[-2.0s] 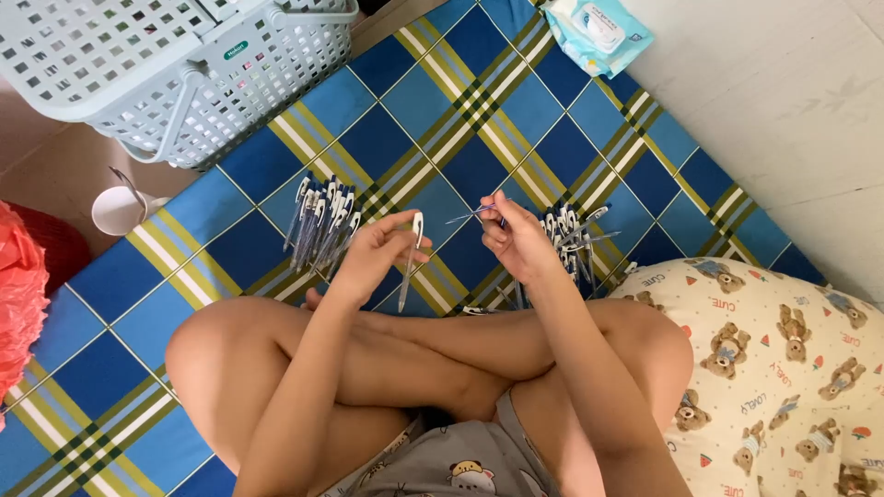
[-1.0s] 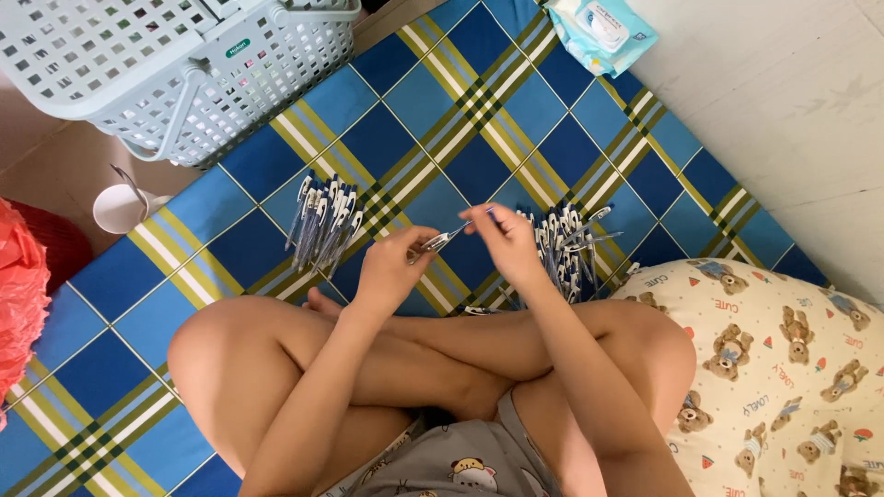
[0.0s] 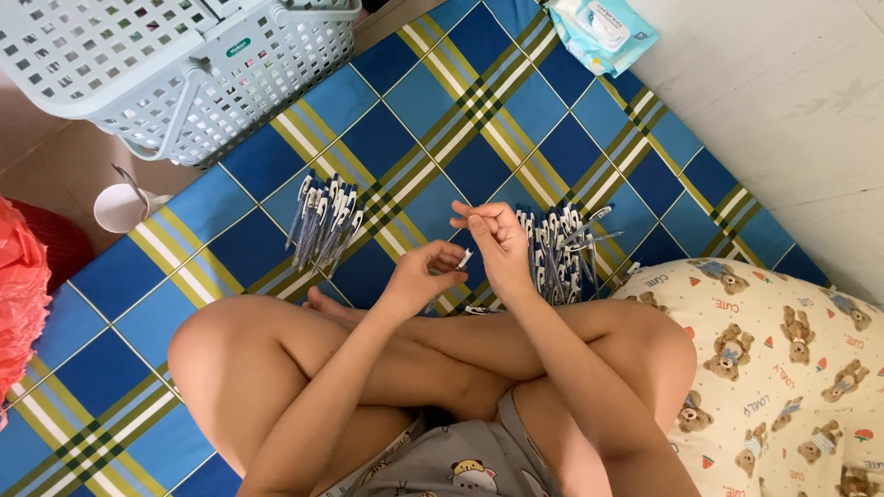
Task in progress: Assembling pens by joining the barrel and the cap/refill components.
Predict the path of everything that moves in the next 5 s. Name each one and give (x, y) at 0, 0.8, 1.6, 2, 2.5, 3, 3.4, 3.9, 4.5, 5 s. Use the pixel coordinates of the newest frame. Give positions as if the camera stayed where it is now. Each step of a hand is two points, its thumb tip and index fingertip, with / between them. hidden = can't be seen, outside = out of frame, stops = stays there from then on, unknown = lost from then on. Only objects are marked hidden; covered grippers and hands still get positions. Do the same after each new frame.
clear pen barrel with white clip: (453, 266) (396, 258) hidden hidden hidden hidden hidden hidden hidden hidden
clear pen barrel with white clip: hidden hidden (448, 240) (441, 238) (442, 239) (427, 218) (407, 182) (386, 247) (396, 233) (414, 239)
pen refill with blue plunger: hidden hidden hidden (462, 219) (480, 210) (464, 229) (463, 215) (456, 211) (470, 215) (470, 214)
left hand: (463, 272)/(464, 254) (425, 253)/(433, 242) (451, 240)/(447, 212) (451, 239)/(453, 226) (451, 239)/(454, 230) (438, 219)/(445, 216) (424, 195)/(436, 200) (388, 221)/(398, 210) (415, 226)/(417, 211) (424, 239)/(431, 224)
right hand: (473, 217)/(469, 214) (444, 247)/(449, 269) (455, 233)/(460, 222) (467, 211)/(461, 215) (507, 190)/(493, 194) (469, 210)/(450, 223) (473, 208)/(455, 214) (478, 213)/(471, 207) (490, 197)/(480, 205) (483, 197)/(478, 208)

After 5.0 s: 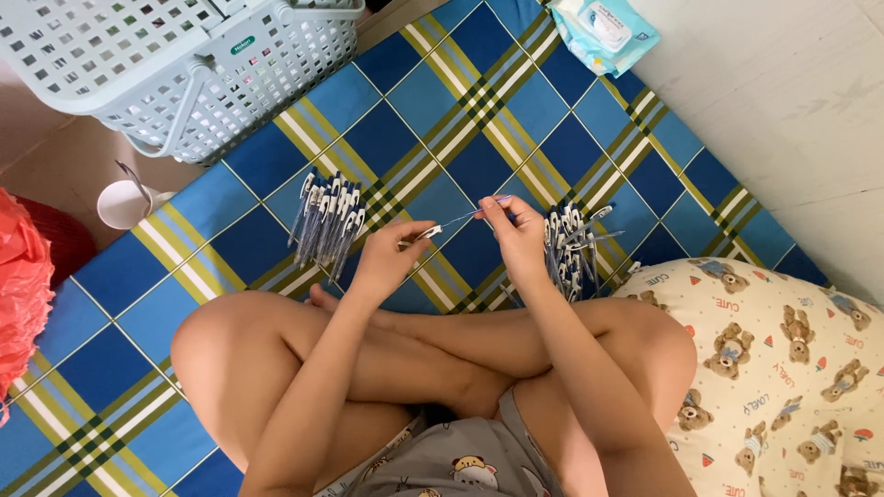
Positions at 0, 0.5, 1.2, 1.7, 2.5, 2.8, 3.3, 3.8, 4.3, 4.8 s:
clear pen barrel with white clip: (416, 239) (424, 243) (444, 252) (432, 242) (430, 246) (408, 248) (318, 218) hidden hidden hidden
pen refill with blue plunger: (472, 214) (468, 220) (464, 230) (459, 224) (462, 237) hidden hidden hidden hidden hidden
left hand: (426, 239)/(433, 223) (435, 243)/(442, 227) (453, 253)/(460, 240) (436, 242)/(444, 228) (439, 243)/(451, 232) (424, 243)/(436, 231) (346, 207)/(332, 193) (460, 236)/(462, 241) (451, 232)/(460, 230) (457, 238)/(463, 238)
right hand: (485, 197)/(480, 208) (502, 211)/(481, 209) (476, 211)/(479, 210) (470, 218)/(461, 209) (463, 240)/(456, 236) (459, 232)/(465, 254) (499, 274)/(502, 276) (436, 276)/(440, 274) (468, 212)/(469, 214) (508, 187)/(502, 189)

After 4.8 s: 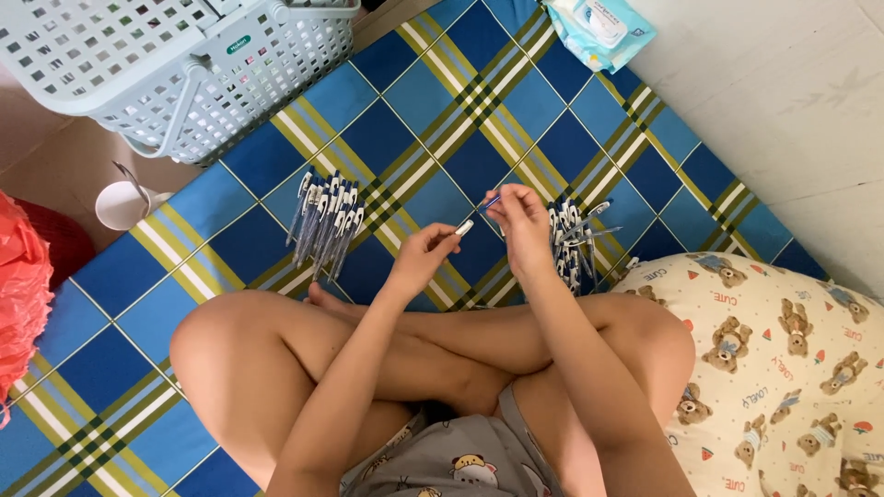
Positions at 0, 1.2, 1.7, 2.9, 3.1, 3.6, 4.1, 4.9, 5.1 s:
clear pen barrel with white clip: (449, 237) (379, 225) (394, 226) (430, 244) (433, 244) (425, 245) (417, 250) hidden hidden
pen refill with blue plunger: (485, 207) (470, 211) (470, 209) (476, 221) (471, 221) (462, 229) hidden hidden hidden
left hand: (455, 236)/(461, 235) (388, 216)/(397, 202) (405, 227)/(412, 206) (438, 249)/(446, 229) (441, 251)/(449, 231) (433, 249)/(442, 230) (425, 252)/(438, 240) (428, 242)/(429, 247) (446, 239)/(449, 245)
right hand: (505, 184)/(499, 186) (482, 218)/(474, 206) (493, 199)/(486, 198) (500, 196)/(486, 199) (491, 199)/(481, 202) (473, 210)/(462, 222) (457, 222)/(458, 262) (448, 266)/(455, 264) (425, 284)/(437, 288)

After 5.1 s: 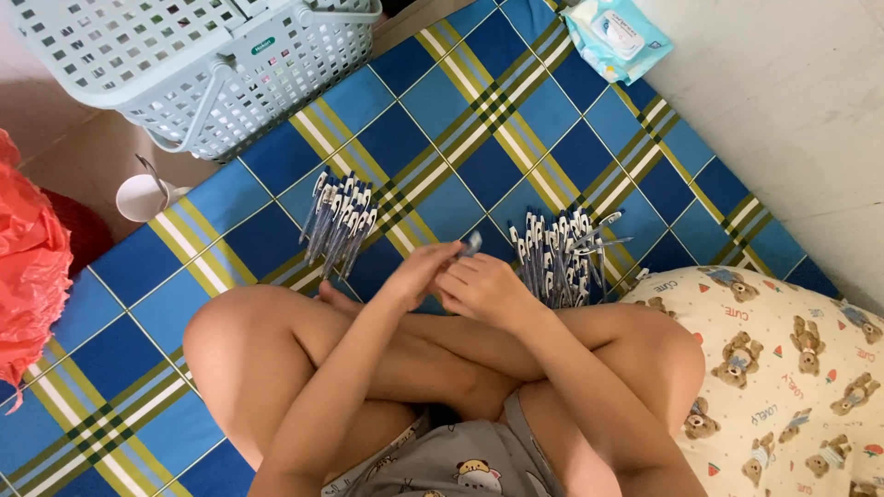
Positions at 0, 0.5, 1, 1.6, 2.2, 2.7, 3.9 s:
clear pen barrel with white clip: (459, 255) (457, 240) (457, 241) (436, 215) (438, 213) (383, 211) (426, 240)
pen refill with blue plunger: hidden hidden (499, 210) (479, 232) (475, 238) (474, 219) (492, 217)
left hand: (459, 242)/(461, 249) (464, 241)/(467, 230) (462, 242)/(470, 236) (442, 211)/(459, 211) (451, 223)/(447, 221) (394, 210)/(400, 182) (433, 245)/(441, 230)
right hand: (438, 285)/(450, 289) (474, 215)/(476, 222) (520, 191)/(512, 201) (475, 213)/(458, 215) (471, 221)/(452, 225) (486, 222)/(476, 215) (521, 191)/(505, 204)

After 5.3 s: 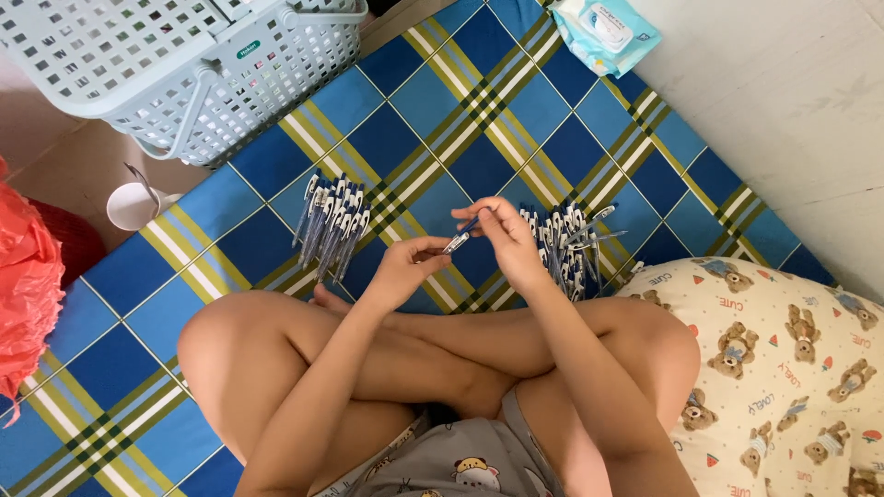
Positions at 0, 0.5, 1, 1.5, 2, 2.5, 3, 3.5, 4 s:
clear pen barrel with white clip: (441, 251) (437, 254) (396, 247) (326, 216) hidden hidden hidden hidden hidden
clear pen barrel with white clip: hidden hidden hidden hidden (465, 247) (458, 240) (429, 220) (382, 189) (399, 240)
pen refill with blue plunger: hidden hidden hidden hidden hidden (486, 212) (472, 235) (468, 220) (479, 208)
left hand: (450, 256)/(452, 241) (446, 258)/(448, 242) (409, 257)/(413, 245) (357, 224)/(339, 214) (474, 257)/(471, 236) (452, 244)/(466, 233) (453, 226)/(446, 221) (399, 199)/(412, 191) (399, 219)/(410, 202)
right hand: (483, 207)/(469, 209) (474, 216)/(462, 219) (472, 233)/(485, 255) (544, 233)/(558, 242) (473, 221)/(480, 223) (503, 194)/(494, 198) (465, 208)/(450, 219) (477, 219)/(468, 214) (493, 212)/(489, 204)

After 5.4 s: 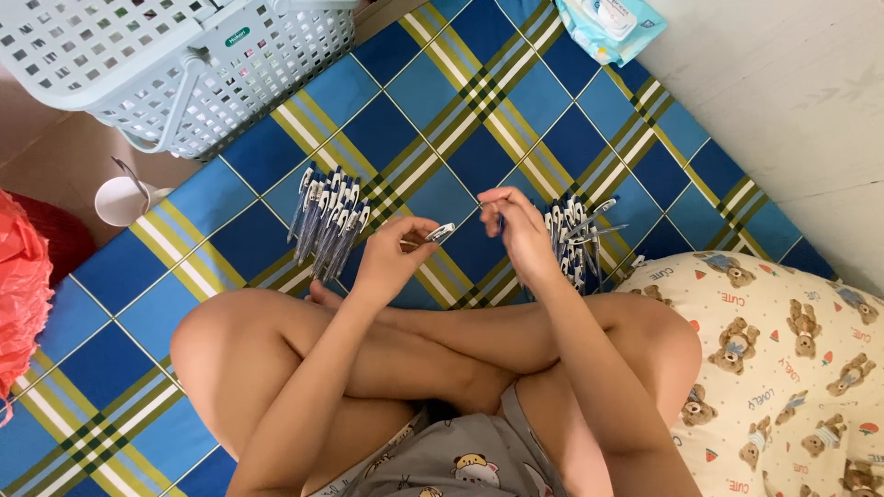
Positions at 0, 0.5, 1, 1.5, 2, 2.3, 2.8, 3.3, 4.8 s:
clear pen barrel with white clip: (423, 240) (437, 246) (433, 250) (430, 256) (430, 256) (435, 267) (309, 207) hidden hidden
pen refill with blue plunger: (470, 217) (466, 224) (464, 230) (463, 244) (468, 239) hidden hidden hidden hidden
clear pen with white clip and blue plunger: hidden hidden hidden hidden hidden hidden (580, 210) (588, 212) (437, 256)
left hand: (434, 243)/(437, 228) (447, 252)/(447, 235) (441, 254)/(444, 239) (437, 263)/(441, 248) (434, 260)/(439, 247) (443, 270)/(446, 258) (325, 214)/(314, 201) (406, 225)/(402, 213) (455, 256)/(463, 247)
right hand: (503, 203)/(481, 201) (483, 204)/(465, 208) (467, 216)/(478, 245) (467, 237)/(462, 237) (468, 244)/(461, 242) (451, 241)/(467, 281) (574, 206)/(595, 211) (587, 214)/(604, 208) (491, 234)/(477, 240)

